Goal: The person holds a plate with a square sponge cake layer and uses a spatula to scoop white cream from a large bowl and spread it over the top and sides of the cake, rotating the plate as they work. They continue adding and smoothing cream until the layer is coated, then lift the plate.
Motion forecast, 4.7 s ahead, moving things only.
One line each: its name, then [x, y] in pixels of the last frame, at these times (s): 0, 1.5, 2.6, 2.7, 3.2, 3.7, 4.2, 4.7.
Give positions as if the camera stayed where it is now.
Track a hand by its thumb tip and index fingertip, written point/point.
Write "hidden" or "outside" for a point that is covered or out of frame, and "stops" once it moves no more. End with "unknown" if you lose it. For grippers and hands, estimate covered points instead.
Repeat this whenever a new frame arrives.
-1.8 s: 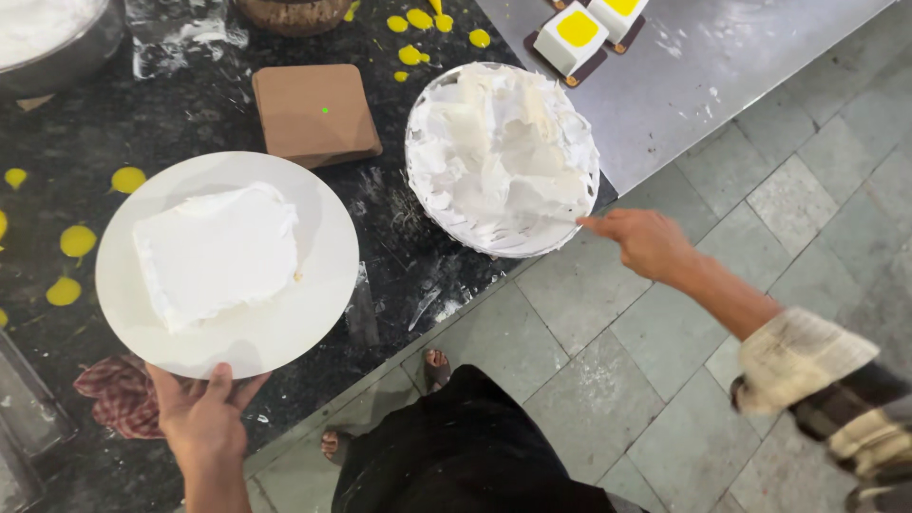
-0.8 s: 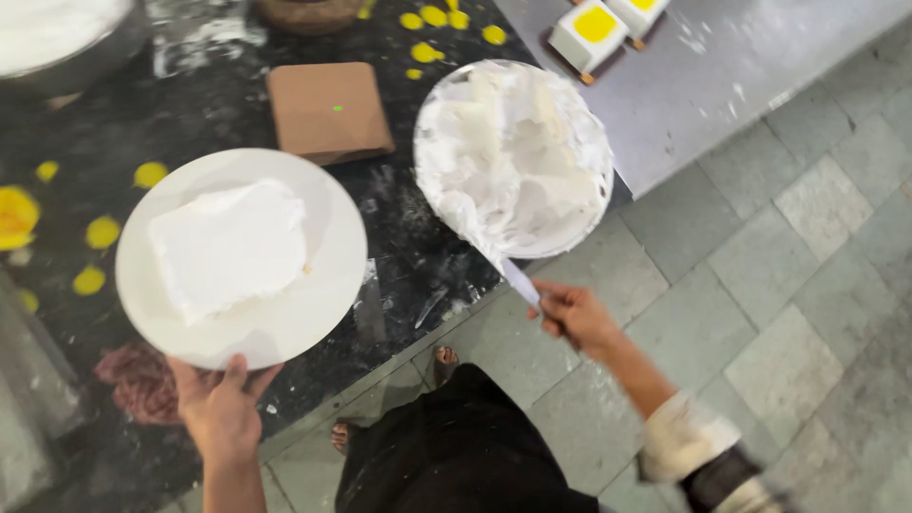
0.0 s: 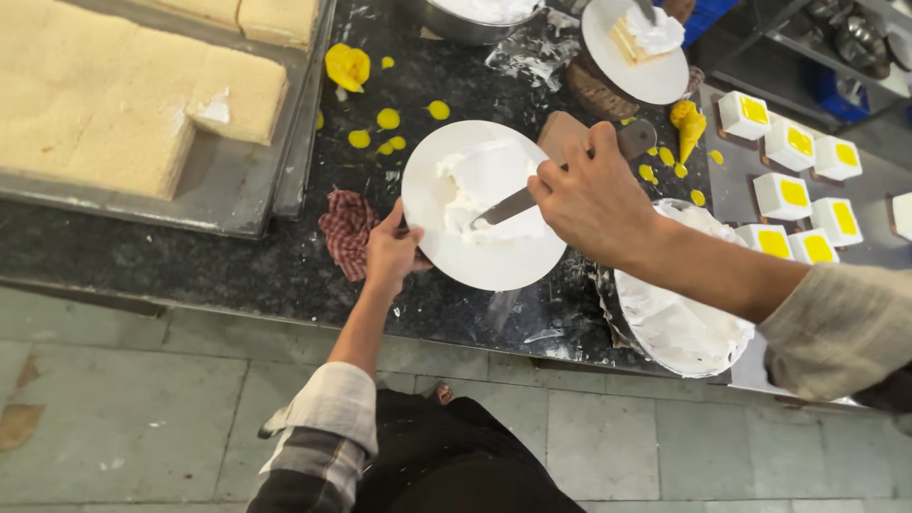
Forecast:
round white turntable plate: [486, 205] [488, 203] [489, 204] [489, 205] [489, 204] [484, 206] [471, 207] [460, 205]
square cream-coated cake: [492, 191] [495, 191] [499, 196] [500, 197] [499, 198] [494, 195] [478, 195] [466, 195]
long metal icing spatula: [553, 182] [535, 157] [532, 126] [528, 119] [511, 122] [765, 270] [685, 369] [670, 392]
left hand: [422, 230]/[406, 198] [428, 231]/[412, 196] [429, 236]/[413, 202] [429, 236]/[413, 203] [429, 236]/[412, 203] [412, 222]/[409, 186] [424, 267]/[394, 220] [409, 262]/[397, 209]
right hand: [556, 194]/[547, 173] [534, 162]/[537, 159] [529, 143]/[528, 142] [518, 125]/[516, 119] [531, 147]/[525, 133] [805, 289]/[767, 273] [695, 386]/[686, 369] [686, 411]/[675, 377]

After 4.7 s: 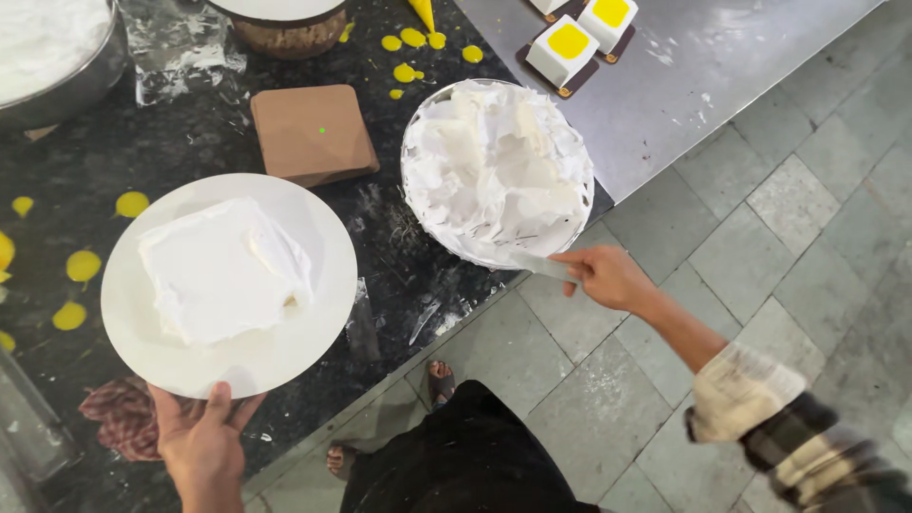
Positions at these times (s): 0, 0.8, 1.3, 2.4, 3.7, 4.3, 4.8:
round white turntable plate: [228, 285] [230, 285] [227, 286] [261, 261] [252, 259] stops
square cream-coated cake: [224, 271] [222, 271] [220, 271] [250, 245] stops
long metal icing spatula: [559, 269] [567, 268] [595, 261] [341, 230] [172, 246] [159, 244] [175, 252]
left hand: [225, 388]/[161, 355] [216, 391]/[155, 358] [213, 393]/[152, 354] [198, 344]/[145, 339] [230, 336]/[181, 318] stops
right hand: [581, 275]/[554, 252] [595, 289]/[564, 257] [613, 262]/[579, 249] [395, 227]/[360, 212] [174, 254]/[178, 251] [176, 254]/[159, 247] [191, 257]/[159, 262]

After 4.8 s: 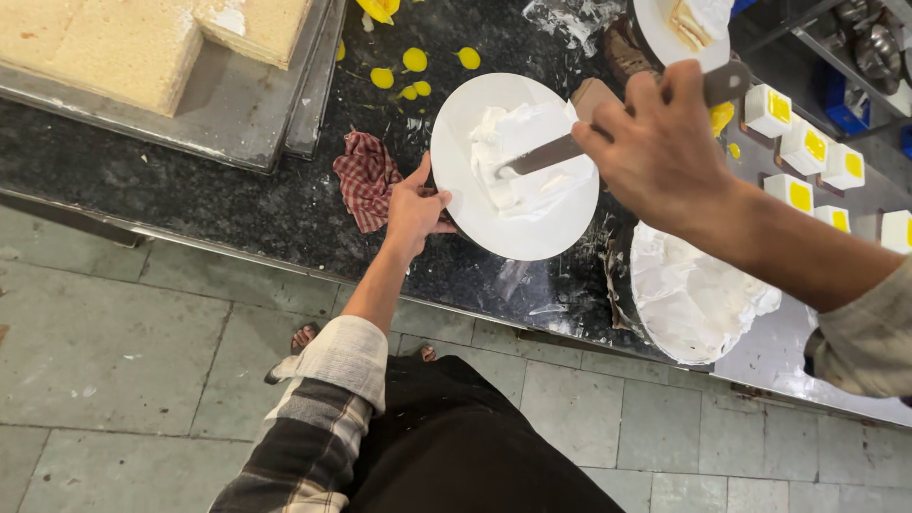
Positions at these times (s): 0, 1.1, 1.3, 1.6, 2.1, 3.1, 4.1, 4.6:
round white turntable plate: [514, 167] [514, 168] [513, 168] [513, 168] [509, 169] [498, 173] [486, 174] [466, 169]
square cream-coated cake: [524, 157] [525, 161] [522, 164] [521, 162] [522, 160] [508, 162] [494, 164] [471, 161]
long metal icing spatula: [606, 133] [598, 151] [582, 104] [588, 126] [643, 214] [712, 396] [624, 350] [683, 447]
left hand: [449, 196]/[430, 153] [448, 200]/[431, 157] [446, 200]/[429, 157] [444, 199]/[427, 157] [435, 183]/[423, 141] [431, 251]/[430, 236] [405, 195]/[406, 168] [385, 186]/[387, 148]
right hand: [609, 144]/[587, 128] [602, 158]/[602, 147] [585, 115]/[583, 98] [601, 141]/[606, 139] [674, 226]/[629, 206] [723, 418]/[722, 387] [599, 393]/[619, 367] [687, 512]/[682, 463]

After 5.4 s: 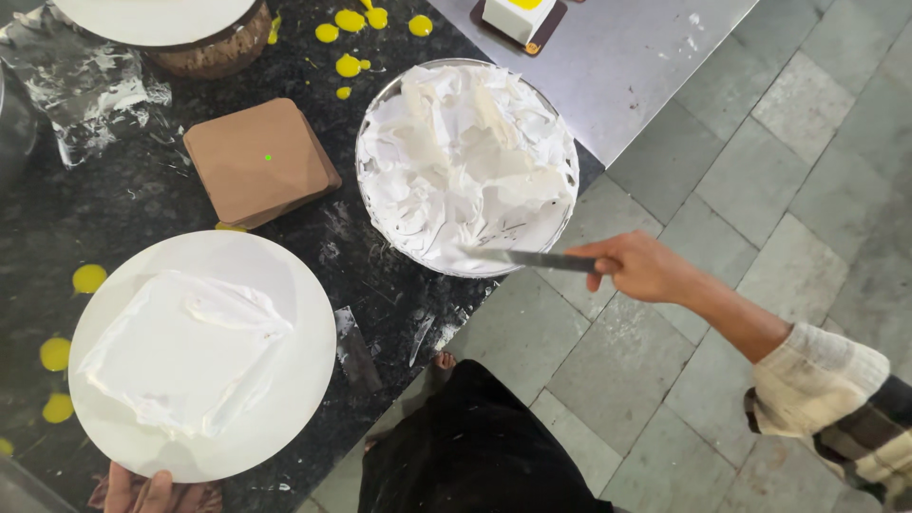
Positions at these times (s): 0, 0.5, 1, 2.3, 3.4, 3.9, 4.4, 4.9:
round white turntable plate: [202, 356] [216, 346] [231, 335] [208, 350] [231, 336] [230, 334] [227, 337] [212, 343]
square cream-coated cake: [182, 352] [199, 339] [218, 329] [196, 347] [221, 328] [221, 326] [220, 328] [207, 337]
long metal icing spatula: [570, 262] [527, 308] [403, 336] [657, 222] [399, 345] [366, 371] [536, 293] [538, 314]
left hand: [152, 455]/[140, 415] [174, 467]/[138, 439] [172, 456]/[125, 434] [178, 456]/[148, 419] [188, 457]/[131, 431] [181, 458]/[129, 431] [195, 465]/[140, 441] [183, 475]/[127, 440]
right hand: [603, 266]/[561, 251] [563, 329]/[539, 308] [451, 368]/[416, 344] [685, 227]/[627, 222] [448, 386]/[409, 355] [414, 401]/[368, 376] [560, 343]/[545, 307] [571, 342]/[547, 298]

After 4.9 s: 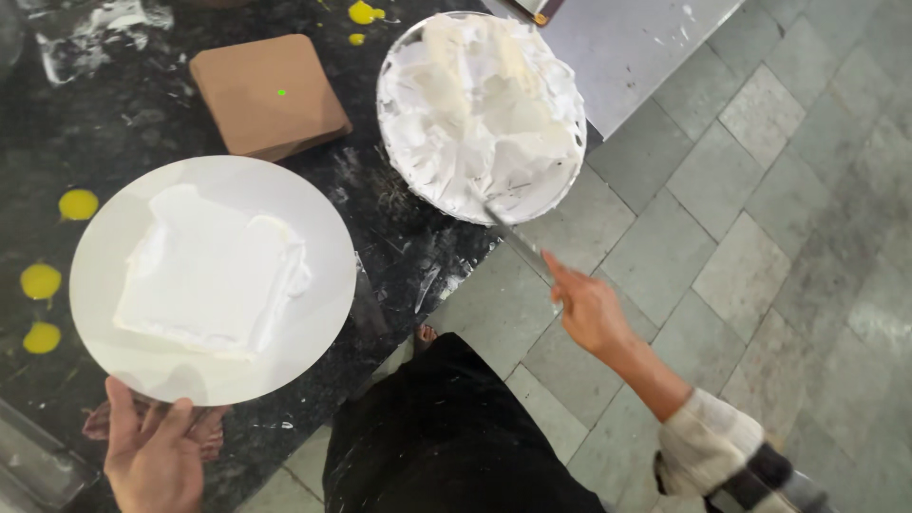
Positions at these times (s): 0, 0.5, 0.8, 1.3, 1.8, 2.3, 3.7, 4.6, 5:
long metal icing spatula: [540, 266] [638, 219] [571, 211] [430, 282] [389, 294] [587, 255] [581, 232] [405, 290] [380, 316]
left hand: [183, 408]/[121, 372] [170, 405]/[126, 364] [180, 396]/[143, 362] [193, 385]/[135, 363] [199, 392]/[139, 372] [223, 409]/[174, 375] [202, 396]/[160, 362] [184, 387]/[119, 355] [181, 385]/[117, 354]
right hand: [570, 294]/[551, 251] [707, 241]/[655, 213] [618, 213]/[578, 200] [476, 322]/[450, 293] [440, 328]/[400, 304] [619, 289]/[589, 255] [613, 241]/[585, 222] [449, 332]/[424, 306] [431, 355]/[401, 329]

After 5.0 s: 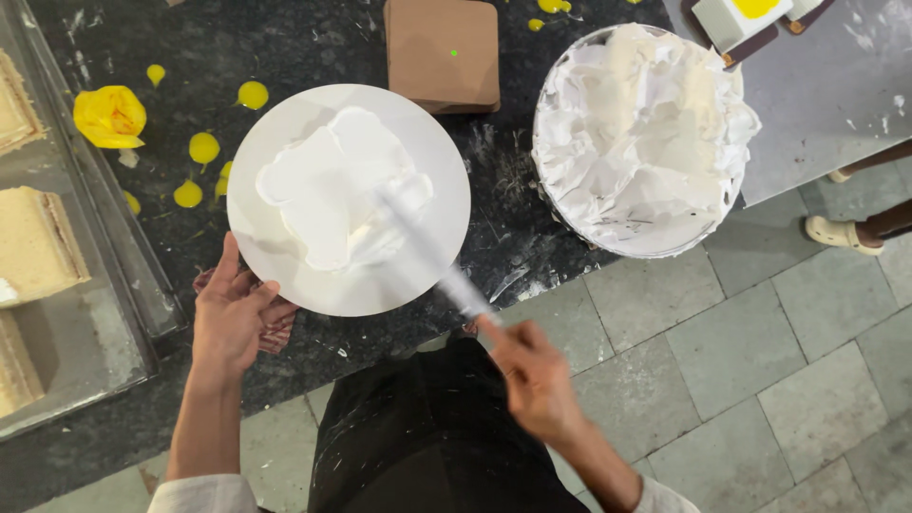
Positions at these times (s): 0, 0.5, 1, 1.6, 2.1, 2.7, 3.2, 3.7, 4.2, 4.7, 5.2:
long metal icing spatula: [466, 296] [422, 326] [495, 274] [409, 347] [478, 263] [480, 286] [461, 290] [426, 277] [426, 285] [507, 318] [594, 265]
left hand: [273, 284]/[234, 236] [285, 288]/[251, 250] [299, 293]/[252, 243] [347, 313]/[327, 288] [297, 291]/[256, 247] [313, 304]/[302, 281] [310, 297]/[322, 288] [379, 343]/[388, 331] [390, 369]/[391, 342] [380, 354]/[385, 331] [295, 280]/[304, 274]
right hand: [499, 353]/[482, 317] [478, 368]/[456, 336] [513, 327]/[505, 294] [459, 386]/[438, 357] [499, 311]/[490, 280] [510, 339]/[499, 308] [485, 348]/[471, 313] [456, 332]/[445, 298] [456, 336]/[442, 302] [517, 395]/[507, 352] [585, 315]/[598, 283]

